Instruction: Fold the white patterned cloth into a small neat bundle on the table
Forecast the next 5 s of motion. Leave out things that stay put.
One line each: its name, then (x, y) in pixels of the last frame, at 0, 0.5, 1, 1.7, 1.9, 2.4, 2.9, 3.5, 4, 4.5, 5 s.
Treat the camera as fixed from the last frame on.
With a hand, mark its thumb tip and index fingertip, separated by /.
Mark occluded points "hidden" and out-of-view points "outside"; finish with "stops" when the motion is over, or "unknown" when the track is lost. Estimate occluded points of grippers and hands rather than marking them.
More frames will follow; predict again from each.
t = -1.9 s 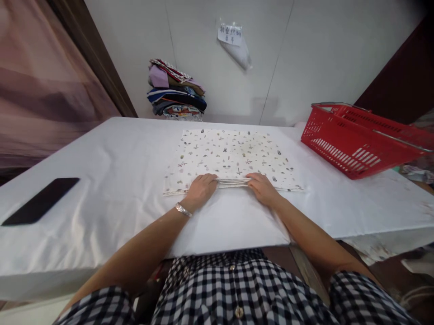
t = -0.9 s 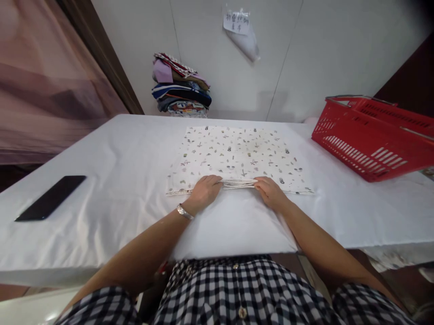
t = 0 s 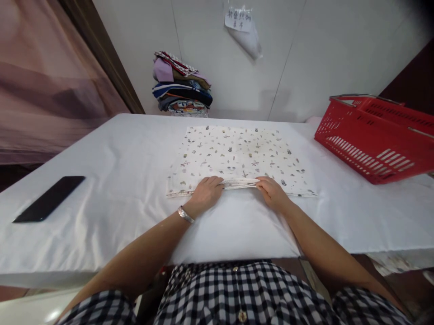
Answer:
right hand: (260, 187)/(255, 189) (258, 190)/(253, 194) (252, 194)/(251, 195) (254, 192)/(249, 190) (255, 191)/(250, 189) (251, 193)/(247, 190) (251, 182)/(249, 184) (247, 197)/(246, 191) (255, 189)/(249, 186) (256, 191)/(249, 189) (259, 185)/(253, 187)

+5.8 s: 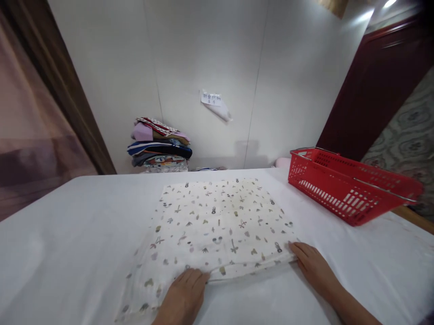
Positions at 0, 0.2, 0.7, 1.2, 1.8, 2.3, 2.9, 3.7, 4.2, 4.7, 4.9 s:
white patterned cloth: (216, 220) (216, 219) (216, 220) (220, 160) (213, 200) (215, 214) (218, 216) (224, 221) stops
left hand: (199, 287)/(213, 277) (198, 283)/(211, 277) (192, 281)/(209, 267) (191, 131)/(195, 132) (189, 232)/(199, 230) (195, 269)/(206, 262) (194, 274)/(206, 259) (170, 277)/(179, 266) (91, 321)/(114, 293) (109, 310)/(105, 319) (110, 312)/(108, 312)
right hand: (303, 257)/(287, 247) (313, 255)/(301, 246) (315, 254)/(305, 243) (287, 133)/(285, 138) (288, 213)/(281, 209) (307, 244)/(299, 235) (259, 271)/(246, 253) (206, 270)/(198, 269) (200, 281)/(190, 285) (198, 283)/(186, 283) (196, 285)/(186, 285)

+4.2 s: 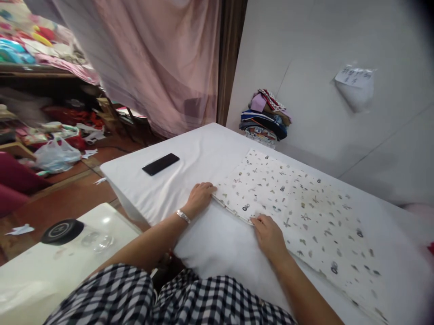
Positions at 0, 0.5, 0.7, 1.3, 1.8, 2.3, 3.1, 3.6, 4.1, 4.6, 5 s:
white patterned cloth: (296, 206) (295, 204) (294, 204) (296, 201) (290, 200) (283, 192) stops
left hand: (209, 192)/(217, 189) (215, 194)/(212, 197) (215, 195)/(213, 195) (212, 193)/(213, 189) (214, 189)/(213, 186) (237, 204)/(243, 195) (240, 190)/(242, 178) (240, 190)/(241, 178) (243, 191)/(242, 179) stops
right hand: (258, 225)/(251, 221) (257, 225)/(249, 218) (255, 225)/(248, 219) (252, 223)/(247, 221) (251, 221)/(248, 222) (262, 219)/(257, 214) (284, 179)/(288, 175) (281, 167)/(286, 165) (268, 163)/(273, 159) (247, 157)/(251, 153) (242, 158)/(245, 155)

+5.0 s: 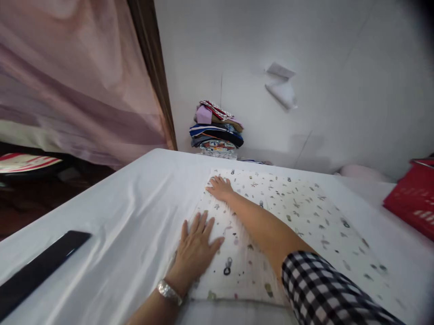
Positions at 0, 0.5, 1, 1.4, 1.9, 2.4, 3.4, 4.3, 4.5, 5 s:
white patterned cloth: (269, 223) (269, 223) (269, 223) (269, 223) (287, 241) (296, 256) (287, 241) (286, 234) (286, 233) (288, 237)
left hand: (220, 238)/(213, 219) (215, 235)/(211, 217) (205, 243)/(212, 231) (215, 233)/(212, 214) unknown
right hand: (205, 187)/(208, 181) (267, 193)/(270, 185) (297, 193)/(299, 188) (347, 227)/(347, 217) (407, 301)/(412, 315) (412, 308)/(422, 319) (354, 310)/(341, 301) (341, 307)/(331, 293) (344, 302)/(330, 288) (341, 297)/(328, 284)

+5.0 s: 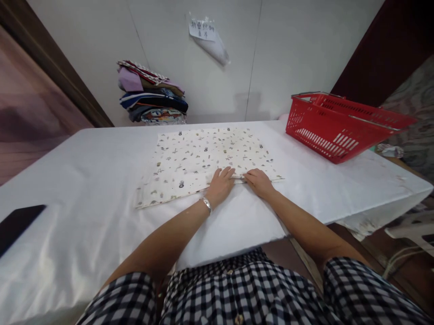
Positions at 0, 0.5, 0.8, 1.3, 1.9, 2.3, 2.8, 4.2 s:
left hand: (233, 182)/(234, 184) (233, 183)/(237, 184) (233, 183)/(236, 183) (236, 184)/(240, 180) (236, 181)/(240, 181) (239, 183)/(242, 184) (243, 186)/(244, 186) (200, 194)/(202, 190)
right hand: (245, 178)/(241, 177) (244, 179)/(241, 178) (243, 186)/(240, 180) (246, 181)/(242, 180) (281, 172)/(282, 179) (279, 173)/(282, 174) (259, 182)/(254, 183) (244, 186)/(240, 187)

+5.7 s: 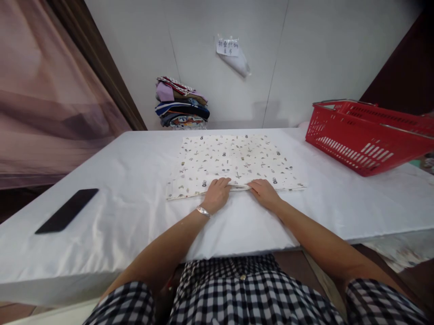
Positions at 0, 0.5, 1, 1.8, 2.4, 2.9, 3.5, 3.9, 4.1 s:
left hand: (227, 190)/(230, 192) (226, 193)/(229, 192) (226, 192)/(230, 191) (208, 189)/(212, 189) (176, 198)/(187, 187) (201, 190)/(202, 192) (185, 195)/(196, 188) (171, 197)/(184, 189) (167, 200)/(180, 188)
right hand: (251, 189)/(246, 187) (244, 191)/(238, 186) (237, 191)/(233, 188) (233, 192)/(230, 192) (232, 193)/(228, 191) stops

